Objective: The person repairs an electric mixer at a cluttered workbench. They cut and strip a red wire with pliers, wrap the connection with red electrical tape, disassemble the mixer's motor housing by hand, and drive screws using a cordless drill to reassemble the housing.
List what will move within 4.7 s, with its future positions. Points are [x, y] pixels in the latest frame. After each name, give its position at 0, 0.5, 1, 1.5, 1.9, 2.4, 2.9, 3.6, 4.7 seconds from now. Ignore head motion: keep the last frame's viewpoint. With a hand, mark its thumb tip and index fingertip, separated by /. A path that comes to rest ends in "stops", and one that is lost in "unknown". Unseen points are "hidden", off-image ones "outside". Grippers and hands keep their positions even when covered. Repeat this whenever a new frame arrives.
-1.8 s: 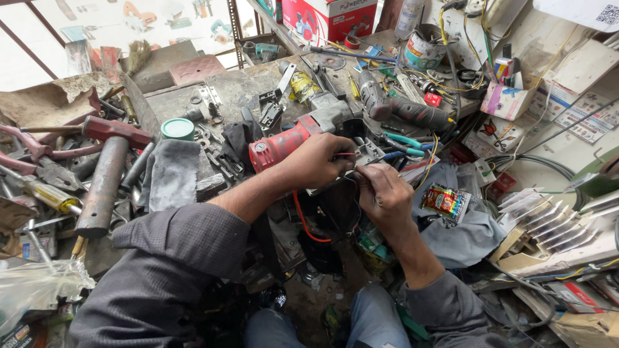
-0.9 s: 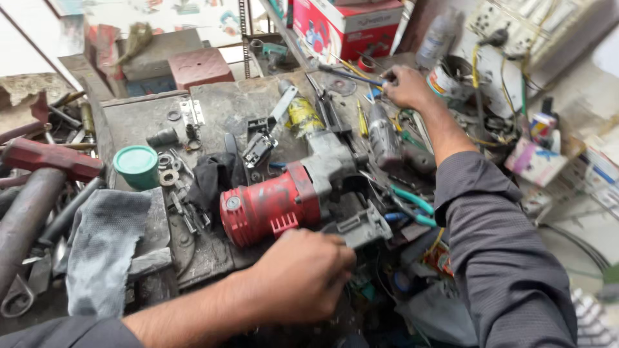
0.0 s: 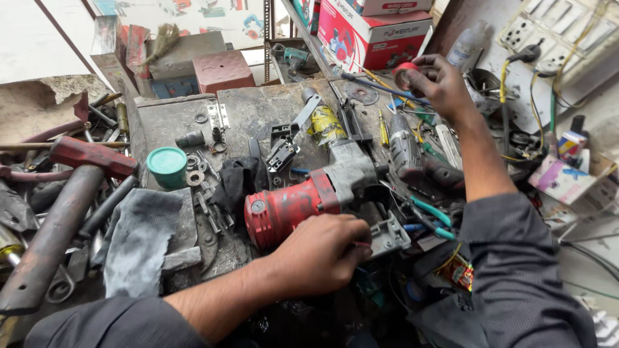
red electrical tape roll: [405, 74] [398, 256] [376, 241] [373, 241] [381, 234] [370, 227] [363, 235] [369, 237] [382, 224]
thin red wire: [361, 245] [357, 242] [359, 227] [367, 218] [358, 215] [358, 209] [357, 217] [360, 223] [358, 224]
left hand: [366, 255]/[360, 247] [357, 252]/[357, 243] [362, 253]/[371, 229] [368, 235]/[374, 218] [363, 238]/[366, 221] [359, 224]/[360, 216] [364, 233]/[373, 226] [366, 238]/[369, 227] [353, 236]/[359, 219]
right hand: [406, 67]/[406, 63] [387, 282]/[390, 267] [359, 266]/[371, 254] [366, 264]/[375, 253] [372, 258]/[383, 250] [360, 253]/[372, 243] [356, 256]/[365, 247] [362, 257]/[371, 247] [365, 240]/[371, 228]

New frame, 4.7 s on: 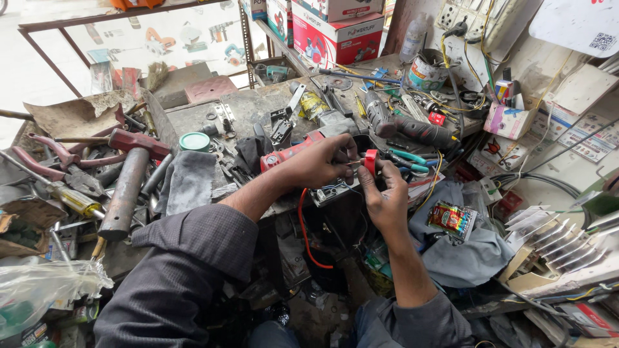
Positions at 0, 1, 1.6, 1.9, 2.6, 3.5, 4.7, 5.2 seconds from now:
red electrical tape roll: [371, 162] [368, 161] [377, 160] [379, 158] [361, 168] [374, 161] [371, 157] [358, 183]
thin red wire: [352, 162] [348, 159] [357, 170] [357, 171] [346, 153] hidden [355, 150] [347, 148]
left hand: [350, 173]/[352, 159] [347, 165]/[351, 156] [349, 173]/[352, 173] [350, 178]/[351, 173] [350, 173]/[354, 158] [354, 173]/[360, 165] [351, 174]/[357, 166] [348, 169]/[350, 165]
right hand: [359, 169]/[362, 162] [357, 170]/[360, 166] [364, 168]/[369, 166] [362, 173]/[371, 162] [352, 185]/[358, 174] [379, 186]/[407, 143] [369, 185]/[395, 145] [365, 193]/[379, 171]

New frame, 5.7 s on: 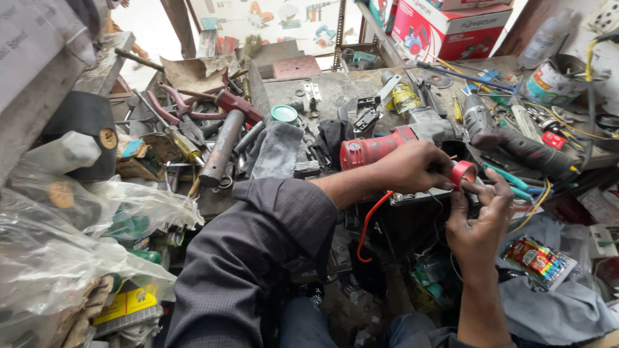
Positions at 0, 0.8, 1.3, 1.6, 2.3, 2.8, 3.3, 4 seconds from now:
red electrical tape roll: [463, 175] [458, 167] [432, 192] [464, 171] [444, 193] [467, 167] [441, 184] [439, 184]
left hand: [446, 188]/[443, 175] [429, 184]/[438, 176] [426, 171]/[429, 169] [432, 183]/[440, 177] [442, 175]/[441, 167] [433, 186]/[441, 178] [437, 178]/[438, 173] [434, 172]/[435, 167]
right hand: [453, 192]/[489, 170] [449, 188]/[495, 156] [429, 201]/[451, 188] [470, 188]/[493, 159] [450, 193]/[466, 186] [457, 200]/[494, 160] [429, 189]/[443, 171] [430, 190]/[451, 168]

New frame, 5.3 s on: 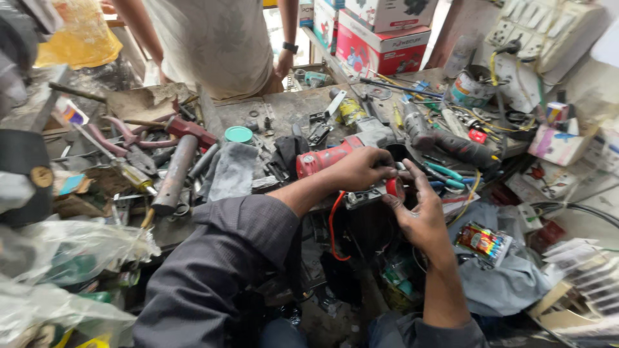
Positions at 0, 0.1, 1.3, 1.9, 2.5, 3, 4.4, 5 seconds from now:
red electrical tape roll: [394, 188] [390, 190] [389, 189] [386, 182] [386, 189] [390, 215] [447, 193] [454, 120]
red and grey electric mixer: [344, 150] [344, 150] [344, 150] [344, 150] [344, 150] [344, 150] [349, 169] [357, 165]
thin red wire: hidden hidden hidden hidden hidden [382, 182] [361, 161] [367, 159]
left hand: [389, 172]/[388, 168] [388, 176]/[388, 173] [388, 172]/[382, 170] [388, 162]/[381, 163] [384, 166]/[379, 164] [379, 165]/[380, 166] [365, 159]/[376, 153] [365, 138]/[371, 130]
right hand: [380, 197]/[402, 159] [383, 201]/[404, 164] [380, 199]/[402, 160] [376, 186]/[389, 167] [378, 190]/[383, 182] [378, 233]/[372, 226] [435, 201]/[456, 179] [443, 124]/[458, 100]

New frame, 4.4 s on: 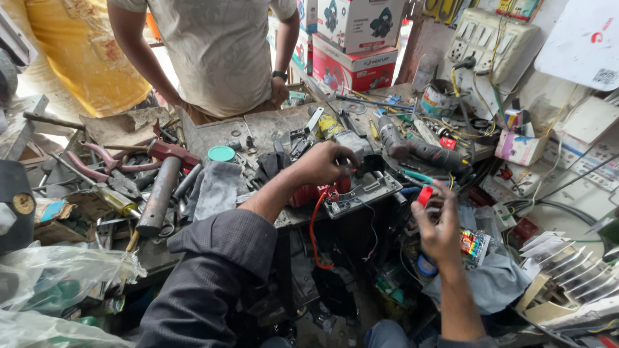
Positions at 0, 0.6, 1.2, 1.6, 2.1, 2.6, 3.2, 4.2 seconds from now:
red electrical tape roll: [425, 197] [425, 129] [417, 131] [411, 133] stops
red and grey electric mixer: [331, 180] [336, 175] [329, 177] [325, 168] stops
thin red wire: [342, 172] [348, 170] [349, 170] [360, 169] [368, 178] stops
left hand: [346, 170]/[356, 164] [344, 150]/[349, 142] [341, 163]/[360, 135] [353, 175]/[366, 150] [357, 178]/[362, 173] [358, 181]/[361, 175] [359, 183]/[359, 175] [355, 180]/[358, 173]
right hand: [415, 205]/[432, 183] [416, 133]/[426, 111] [387, 146]/[388, 124] [372, 173]/[369, 163] [370, 182]/[369, 186] [370, 184]/[372, 181] [374, 183]/[378, 182] [376, 184]/[383, 174]

